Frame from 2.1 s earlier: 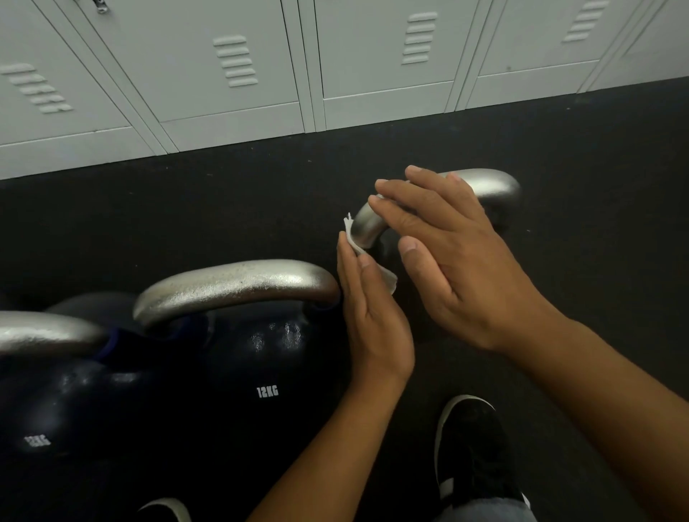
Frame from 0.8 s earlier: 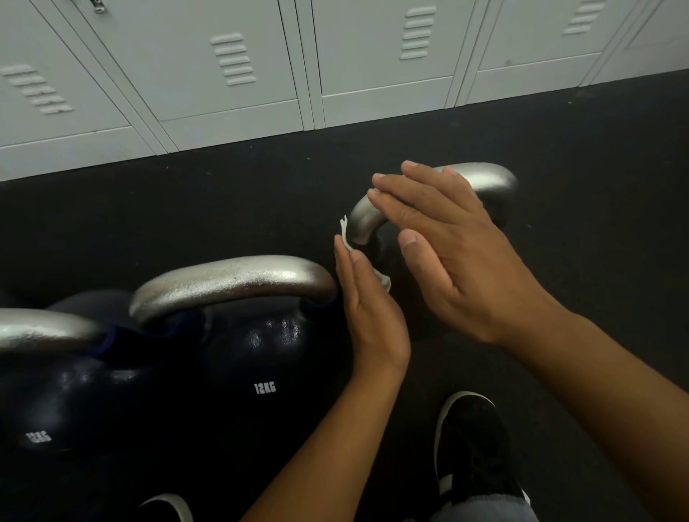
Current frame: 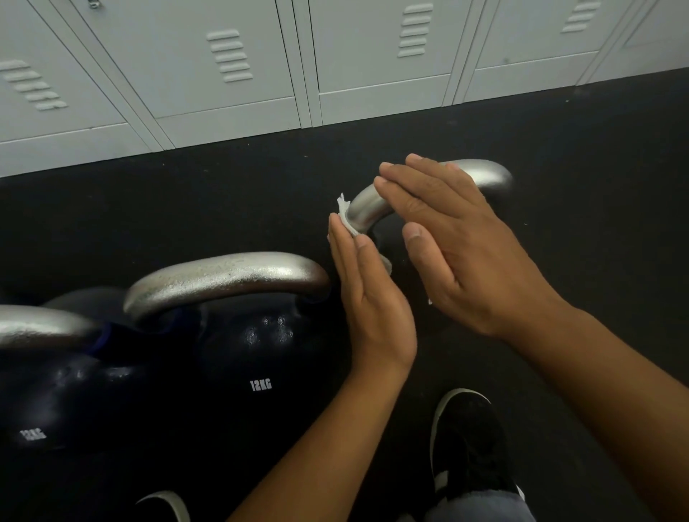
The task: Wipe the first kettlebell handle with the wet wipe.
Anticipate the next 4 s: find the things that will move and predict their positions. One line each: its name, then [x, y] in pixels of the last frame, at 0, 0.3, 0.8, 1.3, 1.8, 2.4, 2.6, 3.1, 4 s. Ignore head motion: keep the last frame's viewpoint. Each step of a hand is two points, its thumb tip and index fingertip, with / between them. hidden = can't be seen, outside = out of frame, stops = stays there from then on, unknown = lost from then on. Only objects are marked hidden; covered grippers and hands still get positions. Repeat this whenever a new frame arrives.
white wet wipe: [351, 224] [363, 230] [365, 212] [373, 199] [381, 199] [371, 241] [375, 248] [379, 235] [373, 226]
left hand: [359, 234]/[331, 210] [382, 247]/[339, 212] [388, 244]/[348, 200] [399, 237]/[361, 188] [402, 240]/[370, 187] [387, 277]/[349, 226] [382, 278]/[345, 225] [381, 290]/[354, 219] [385, 209]/[358, 172]
right hand: [410, 220]/[383, 178] [417, 217]/[393, 172] [421, 216]/[397, 169] [429, 217]/[409, 169] [432, 219]/[411, 173] [422, 240]/[372, 235] [432, 243]/[378, 255] [406, 249]/[375, 266] [381, 240]/[364, 255]

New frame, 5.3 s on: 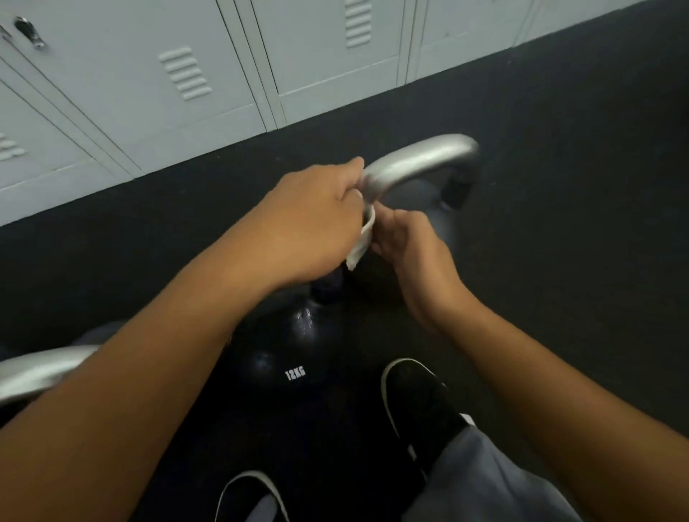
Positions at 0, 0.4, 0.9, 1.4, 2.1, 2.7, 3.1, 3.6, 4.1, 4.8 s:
white wet wipe: [364, 237] [368, 234] [372, 224] [369, 228] [386, 217] [395, 210] [406, 200] [407, 195] [414, 190] [404, 189]
left hand: [352, 186]/[367, 179] [357, 206]/[375, 162] [356, 216]/[371, 163] [348, 216]/[368, 161] [341, 218]/[367, 159] [346, 221]/[366, 160] [353, 231]/[368, 159] [354, 230]/[370, 158] [362, 229]/[372, 159] [368, 224]/[379, 149]
right hand: [387, 210]/[349, 213] [391, 214]/[353, 211] [403, 221]/[365, 202] [395, 214]/[358, 199] [430, 197]/[366, 192] [450, 189]/[384, 184] [465, 181]/[392, 173] [473, 170]/[395, 162] [481, 168]/[405, 161] [469, 161]/[396, 155]

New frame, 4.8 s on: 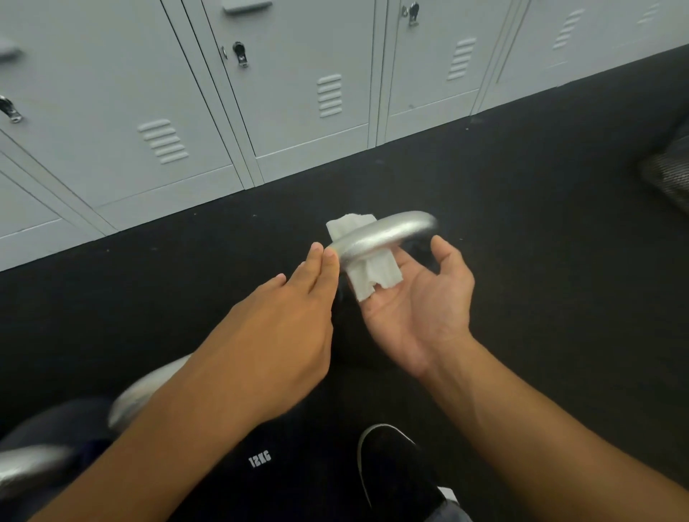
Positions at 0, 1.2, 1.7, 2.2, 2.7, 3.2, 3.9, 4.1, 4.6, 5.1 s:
white wet wipe: [368, 260] [374, 271] [368, 260] [382, 275] [384, 254] [386, 249] [400, 242] [428, 250] [424, 253] [443, 255]
left hand: [332, 301]/[340, 229] [335, 310]/[338, 228] [348, 312]/[340, 228] [393, 308]/[394, 281] [401, 268]/[402, 245] [396, 259]/[386, 232] [448, 259]/[436, 232] [460, 294]/[456, 238] [450, 298]/[439, 237] [451, 293]/[429, 235]
right hand: [427, 236]/[360, 229] [435, 247]/[366, 244] [433, 243]/[368, 237] [421, 248]/[382, 244] [436, 264]/[406, 244] [456, 236]/[432, 216] [460, 231]/[430, 209] [455, 231]/[428, 206] [466, 224]/[426, 205] [469, 226]/[428, 207]

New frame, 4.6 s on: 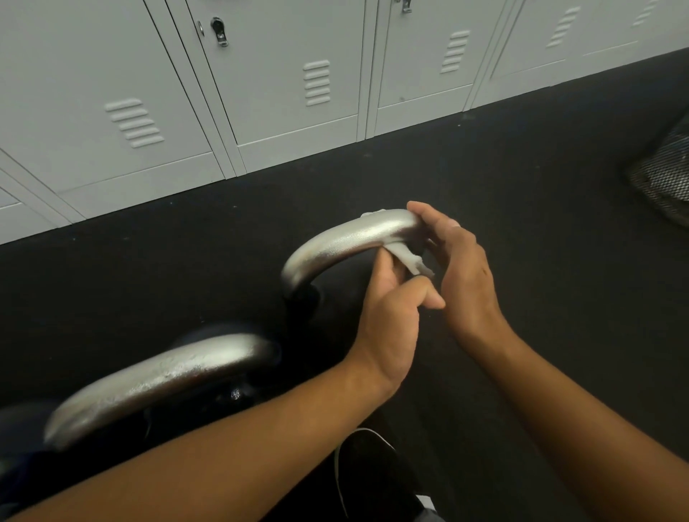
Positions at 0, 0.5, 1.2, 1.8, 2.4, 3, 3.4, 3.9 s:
white wet wipe: [406, 255] [426, 257] [415, 272] [417, 268] [404, 252] [420, 261] [421, 256] [418, 243]
left hand: [431, 304]/[423, 238] [434, 298]/[413, 235] [411, 298]/[403, 238] [411, 284]/[406, 234] [408, 263]/[411, 227] [407, 274]/[416, 247] [393, 280]/[412, 248] [391, 297]/[396, 232]
right hand: [451, 225]/[411, 203] [454, 227]/[412, 206] [452, 227]/[413, 205] [454, 229]/[413, 205] [455, 230]/[415, 205] [440, 266]/[431, 255] [432, 293]/[420, 267] [415, 275]/[430, 236]

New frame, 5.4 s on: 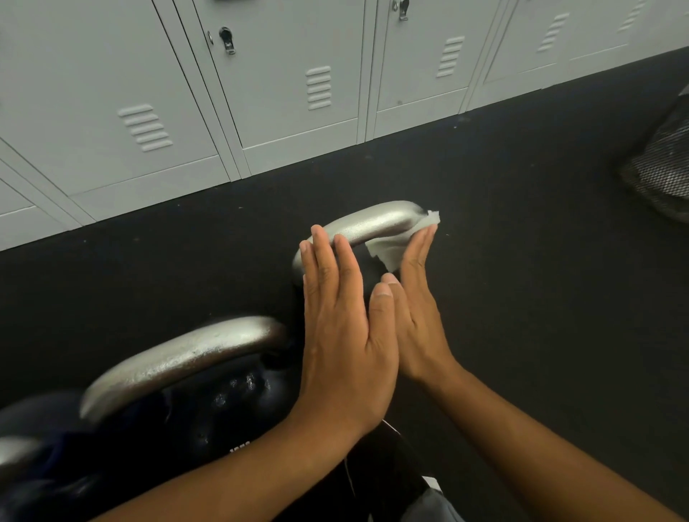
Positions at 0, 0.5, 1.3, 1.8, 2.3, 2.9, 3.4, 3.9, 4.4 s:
white wet wipe: [401, 243] [403, 242] [395, 222] [403, 220] [406, 223] [390, 219] [385, 209] [361, 227] [369, 217]
left hand: [381, 286]/[335, 226] [383, 287]/[335, 226] [373, 287]/[332, 229] [367, 291]/[330, 232] [365, 291]/[329, 233] [374, 295]/[334, 231] [406, 287]/[385, 222] [378, 305]/[363, 226] [403, 295]/[370, 224]
right hand: [388, 275]/[430, 225] [393, 269]/[433, 222] [361, 291]/[395, 230] [368, 286]/[403, 228] [368, 283]/[406, 229] [357, 283]/[386, 225] [370, 290]/[382, 225] [409, 244]/[398, 200] [415, 240]/[397, 201]

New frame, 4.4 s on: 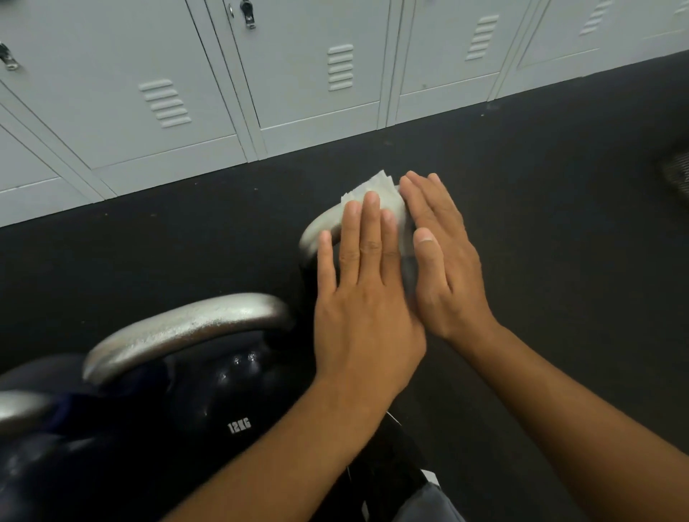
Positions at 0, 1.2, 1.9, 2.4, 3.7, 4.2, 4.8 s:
white wet wipe: [380, 198] [327, 252] [334, 273] [335, 274] [393, 186] [388, 203] [351, 203]
left hand: [411, 282]/[380, 205] [381, 280]/[321, 260] [378, 297]/[318, 282] [380, 302]/[325, 278] [423, 258]/[408, 185] [377, 205]/[368, 215] [349, 204]/[343, 235]
right hand: [427, 225]/[411, 184] [423, 235]/[411, 183] [422, 240]/[411, 184] [421, 239]/[411, 184] [439, 227]/[423, 184] [416, 228]/[416, 183] [386, 227]/[376, 188]

